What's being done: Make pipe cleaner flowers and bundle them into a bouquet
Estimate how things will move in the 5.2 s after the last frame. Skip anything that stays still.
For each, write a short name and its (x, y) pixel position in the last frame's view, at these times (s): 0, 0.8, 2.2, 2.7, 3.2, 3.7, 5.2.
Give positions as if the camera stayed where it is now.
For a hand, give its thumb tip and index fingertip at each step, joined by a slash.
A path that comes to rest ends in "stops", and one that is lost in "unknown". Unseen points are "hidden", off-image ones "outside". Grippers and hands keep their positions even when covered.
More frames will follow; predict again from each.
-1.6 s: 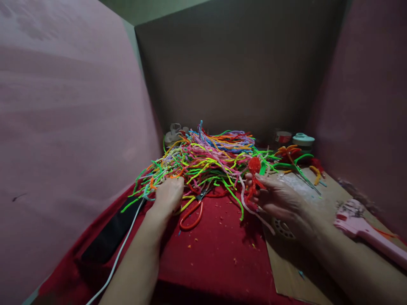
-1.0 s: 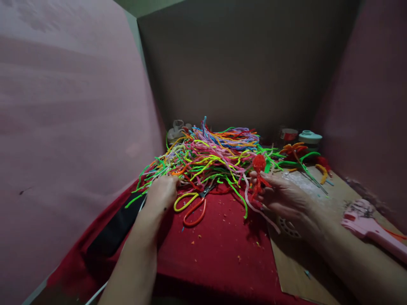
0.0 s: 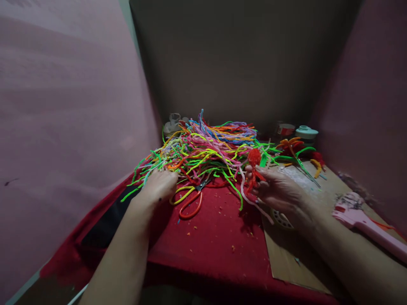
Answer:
red pipe cleaner flower bud: (254, 158) (255, 157) (265, 152) (265, 153) (263, 156) (262, 157) (259, 159)
thin green wire stem: hidden (162, 150) (245, 174) (246, 173) (245, 173) (245, 175) hidden
left hand: (174, 188)/(178, 188) (176, 155)/(180, 160) (244, 180)/(245, 185) (243, 180)/(243, 183) (243, 182)/(246, 161) (244, 182)/(250, 166) (242, 183)/(249, 167)
right hand: (252, 169)/(247, 169) (254, 168)/(249, 165) (260, 162)/(254, 160) (257, 164)/(254, 160) (254, 165)/(250, 160) (253, 167)/(251, 162) (251, 168)/(248, 167)

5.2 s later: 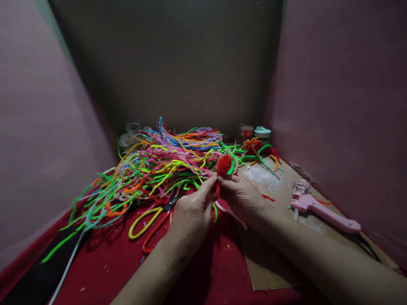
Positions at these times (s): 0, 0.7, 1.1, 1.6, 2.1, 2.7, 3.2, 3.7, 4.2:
red pipe cleaner flower bud: (224, 166) (222, 166) (223, 166) (223, 170) (222, 171) (222, 173) (224, 174) (194, 162) (201, 164)
left hand: (211, 195)/(217, 176) (224, 198)/(216, 179) (219, 186)/(219, 175) (221, 192)/(221, 178) (213, 190)/(217, 177) (217, 190)/(220, 193) (219, 191)/(222, 197) (194, 174)/(195, 180) (200, 178)/(204, 182)
right hand: (217, 178)/(215, 176) (218, 176)/(213, 179) (216, 180)/(213, 180) (215, 189)/(227, 197) (216, 190)/(221, 201) (219, 179)/(218, 162) (215, 183)/(214, 168) (245, 151)/(242, 149) (258, 224)/(244, 210)

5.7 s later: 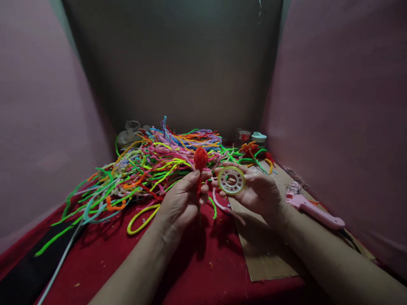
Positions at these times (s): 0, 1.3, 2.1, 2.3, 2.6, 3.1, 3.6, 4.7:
red pipe cleaner flower bud: (200, 159) (195, 163) (202, 160) (205, 161) (206, 162) (203, 160) (193, 155) (200, 163)
yellowish tape roll: (231, 180) (214, 177) (222, 183) (222, 184) (224, 183) (224, 181) (223, 177) (200, 205)
left hand: (200, 173)/(205, 171) (195, 175)/(199, 169) (203, 175)/(209, 171) (205, 176)/(212, 174) (204, 176)/(211, 176) (202, 174)/(211, 171) (198, 169)/(203, 171) (204, 173)/(203, 181)
right hand: (245, 180)/(227, 163) (226, 190)/(222, 176) (223, 188)/(228, 176) (221, 191)/(227, 177) (221, 192)/(226, 178) (222, 190)/(227, 171) (225, 184)/(221, 169) (225, 196)/(224, 205)

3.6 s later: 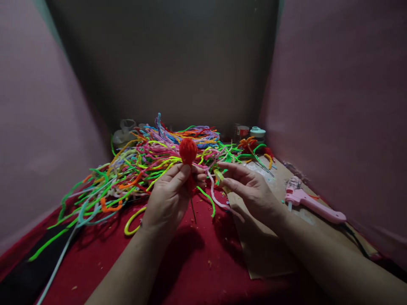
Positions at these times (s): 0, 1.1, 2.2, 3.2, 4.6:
red pipe cleaner flower bud: (188, 152) (196, 161) (195, 156) (219, 170) (210, 168)
yellowish tape roll: (219, 175) (197, 204) (202, 204) (226, 199) (224, 201)
left hand: (193, 167)/(199, 169) (201, 171)/(200, 179) (198, 170)/(199, 176) (214, 185)/(216, 186) (219, 183)/(217, 189)
right hand: (222, 182)/(218, 166) (222, 195)/(221, 204) (204, 195)/(202, 195) (219, 183)/(213, 187) (218, 185)/(209, 182)

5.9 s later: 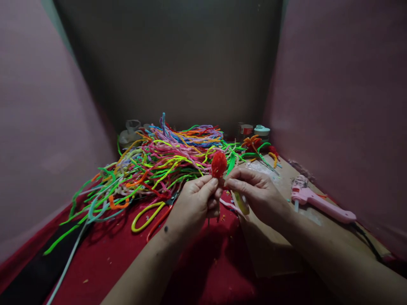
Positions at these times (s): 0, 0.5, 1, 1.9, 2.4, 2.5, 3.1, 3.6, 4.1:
red pipe cleaner flower bud: (219, 165) (226, 168) (226, 167) (230, 167) (234, 164) (235, 163) (234, 165) (233, 167) (237, 169)
left hand: (224, 180)/(221, 189) (226, 186)/(224, 197) (224, 181)/(222, 197) (225, 190)/(227, 181) (223, 180)/(225, 179) (225, 180)/(226, 179) (225, 183)/(225, 181) (225, 182)/(225, 182) (226, 181)/(224, 188)
right hand: (227, 181)/(229, 189) (225, 183)/(229, 193) (222, 184)/(225, 184) (225, 180)/(228, 183) (226, 178)/(224, 176) (227, 178)/(225, 176) (224, 182)/(224, 175) (225, 184)/(224, 180) (224, 183)/(226, 180)

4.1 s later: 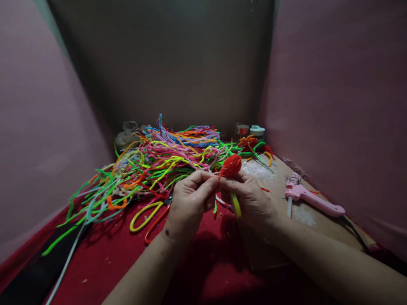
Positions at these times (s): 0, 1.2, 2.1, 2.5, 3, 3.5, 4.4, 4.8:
yellowish tape roll: (235, 205) (233, 203) (235, 201) (231, 198) (236, 204) (234, 199) (235, 196) (238, 202)
left hand: (220, 179)/(219, 186) (216, 191)/(220, 184) (221, 185)/(222, 194) (223, 185)/(224, 187) (223, 186)/(224, 200) (217, 186)/(222, 185) (223, 186)/(224, 188) (224, 187)/(228, 199)
right hand: (219, 181)/(221, 178) (220, 182)/(219, 177) (223, 183)/(218, 180) (223, 179)/(223, 178) (225, 184)/(226, 188) (221, 183)/(219, 174) (223, 181)/(226, 177) (228, 188)/(224, 188)

